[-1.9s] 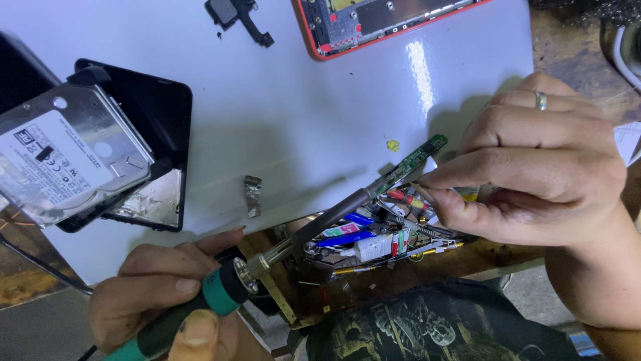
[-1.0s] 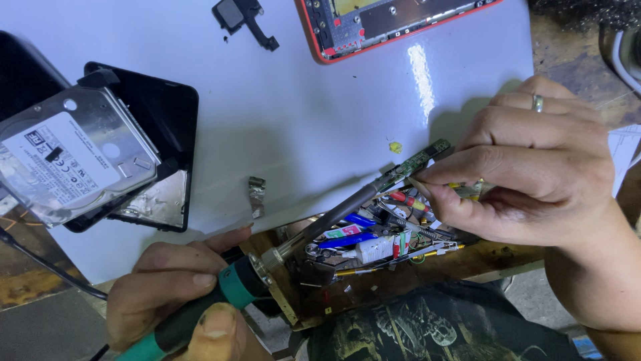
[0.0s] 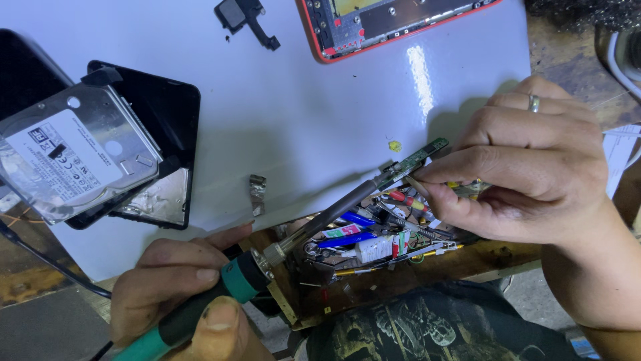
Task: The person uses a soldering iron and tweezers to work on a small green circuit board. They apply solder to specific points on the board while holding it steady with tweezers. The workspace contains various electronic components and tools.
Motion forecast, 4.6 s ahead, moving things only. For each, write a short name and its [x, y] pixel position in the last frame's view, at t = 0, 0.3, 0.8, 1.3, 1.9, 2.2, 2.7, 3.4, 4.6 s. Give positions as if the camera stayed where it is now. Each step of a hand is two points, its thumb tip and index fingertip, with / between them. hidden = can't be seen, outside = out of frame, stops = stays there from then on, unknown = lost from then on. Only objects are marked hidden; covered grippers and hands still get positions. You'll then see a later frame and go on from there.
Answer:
soldering iron with teal and black handle: [265, 261] [265, 260] [257, 265] [250, 267] [258, 266] [262, 266] [265, 265] [270, 262] [273, 260]
left hand: [225, 293]/[200, 272] [227, 296]/[202, 270] [211, 292]/[189, 272] [225, 292]/[184, 274] [206, 301]/[190, 274] [219, 293]/[195, 276] [224, 295]/[198, 274] [235, 290]/[203, 274] [238, 290]/[209, 276]

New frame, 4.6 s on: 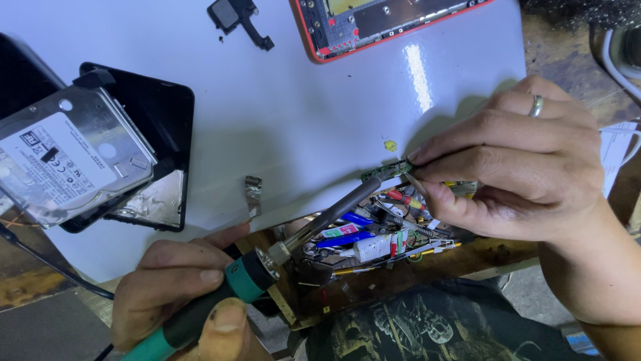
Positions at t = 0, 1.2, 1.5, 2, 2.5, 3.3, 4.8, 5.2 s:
soldering iron with teal and black handle: [269, 260] [267, 256] [267, 256] [267, 259] [269, 258] [267, 257] [228, 241] [232, 239]
thin solder wire: hidden hidden hidden hidden hidden hidden [402, 149] [389, 126]
left hand: [233, 290]/[205, 275] [232, 287]/[203, 271] [231, 289]/[203, 271] [229, 289]/[201, 273] [234, 287]/[206, 273] [231, 289]/[203, 274] [173, 281]/[158, 254] [177, 277]/[161, 253]
right hand: [422, 176]/[428, 172] [422, 172]/[430, 171] [421, 173]/[429, 172] [420, 173]/[430, 172] [418, 174]/[430, 173] [419, 174]/[428, 171] [438, 166]/[430, 139] [443, 163]/[425, 138]

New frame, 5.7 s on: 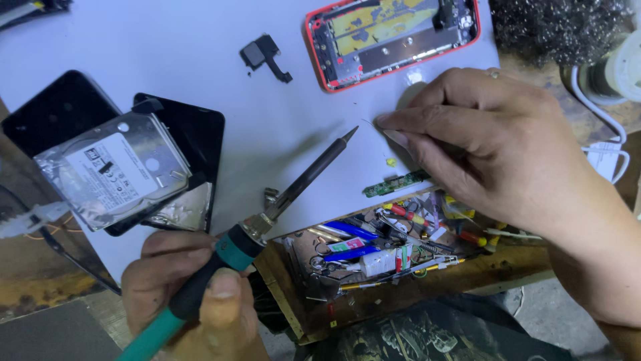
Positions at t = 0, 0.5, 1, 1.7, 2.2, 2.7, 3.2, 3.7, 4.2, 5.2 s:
soldering iron with teal and black handle: [254, 230] [288, 225] [292, 227] [289, 224] [286, 225] [292, 230] [288, 224] stops
thin solder wire: [372, 123] [383, 117] [383, 118] [427, 112] [427, 112] [449, 109] [455, 113] stops
left hand: [228, 267]/[197, 259] [278, 272]/[243, 254] [280, 272]/[243, 253] [278, 269]/[246, 254] [276, 262]/[244, 250] [282, 265]/[250, 249] [276, 266]/[243, 252] [277, 261]/[243, 248] stops
right hand: [413, 143]/[392, 122] [415, 134]/[399, 116] [413, 133]/[399, 113] [448, 132]/[446, 84] [439, 180]/[423, 152] [475, 132]/[473, 92] [461, 198]/[441, 165] [431, 194]/[407, 167] [430, 191]/[410, 169] [425, 189]/[406, 168]

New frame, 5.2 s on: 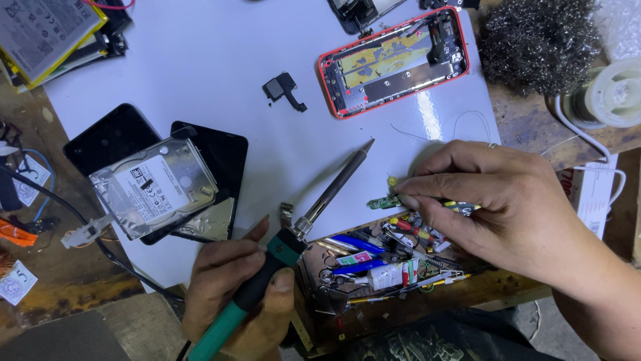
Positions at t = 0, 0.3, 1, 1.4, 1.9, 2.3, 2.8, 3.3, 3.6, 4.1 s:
soldering iron with teal and black handle: [296, 234] [296, 234] [287, 246] [280, 268] [288, 263] stops
left hand: [286, 269]/[258, 260] [285, 270]/[257, 261] [265, 276]/[244, 270] [251, 290]/[234, 280] [263, 279]/[245, 277] stops

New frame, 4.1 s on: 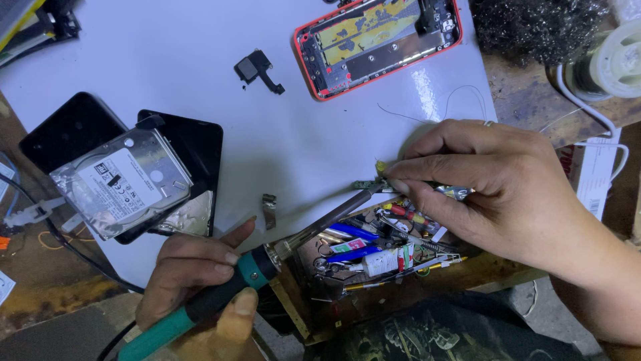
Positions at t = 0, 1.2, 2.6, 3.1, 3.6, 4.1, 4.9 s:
soldering iron with teal and black handle: [272, 256] [272, 255] [270, 256] [254, 260] [257, 257] [257, 255] [247, 256]
left hand: [245, 281]/[227, 276] [246, 278]/[226, 276] [244, 279]/[223, 277] [222, 288]/[204, 277] [226, 288]/[205, 275] [224, 286]/[204, 271] [215, 284]/[196, 267]
right hand: [416, 194]/[396, 172] [418, 193]/[398, 173] [416, 193]/[398, 171] [419, 206]/[413, 168] [425, 207]/[399, 181] [424, 193]/[403, 169] [406, 190]/[387, 170]

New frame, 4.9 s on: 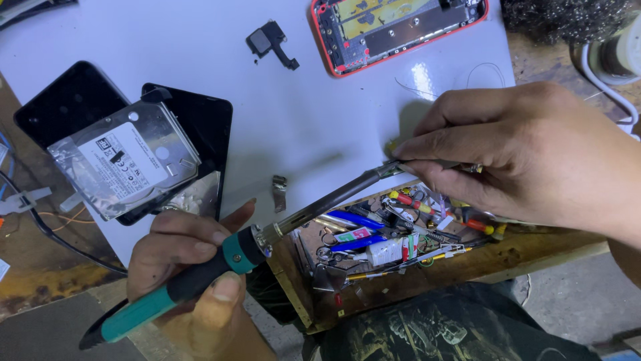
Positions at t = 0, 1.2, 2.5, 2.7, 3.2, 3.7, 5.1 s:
soldering iron with teal and black handle: [260, 240] [254, 242] [250, 232] [252, 230] [252, 234] [244, 234] [240, 231]
left hand: [228, 267]/[207, 251] [219, 271]/[199, 252] [216, 266]/[198, 246] [217, 268]/[200, 245] [214, 276]/[194, 245] [209, 284]/[194, 251] [207, 273]/[192, 250]
right hand: [426, 175]/[405, 155] [421, 176]/[401, 156] [418, 179]/[453, 138] [405, 195]/[445, 150] [410, 251]/[406, 232] [381, 263]/[366, 251] [312, 278]/[314, 263]

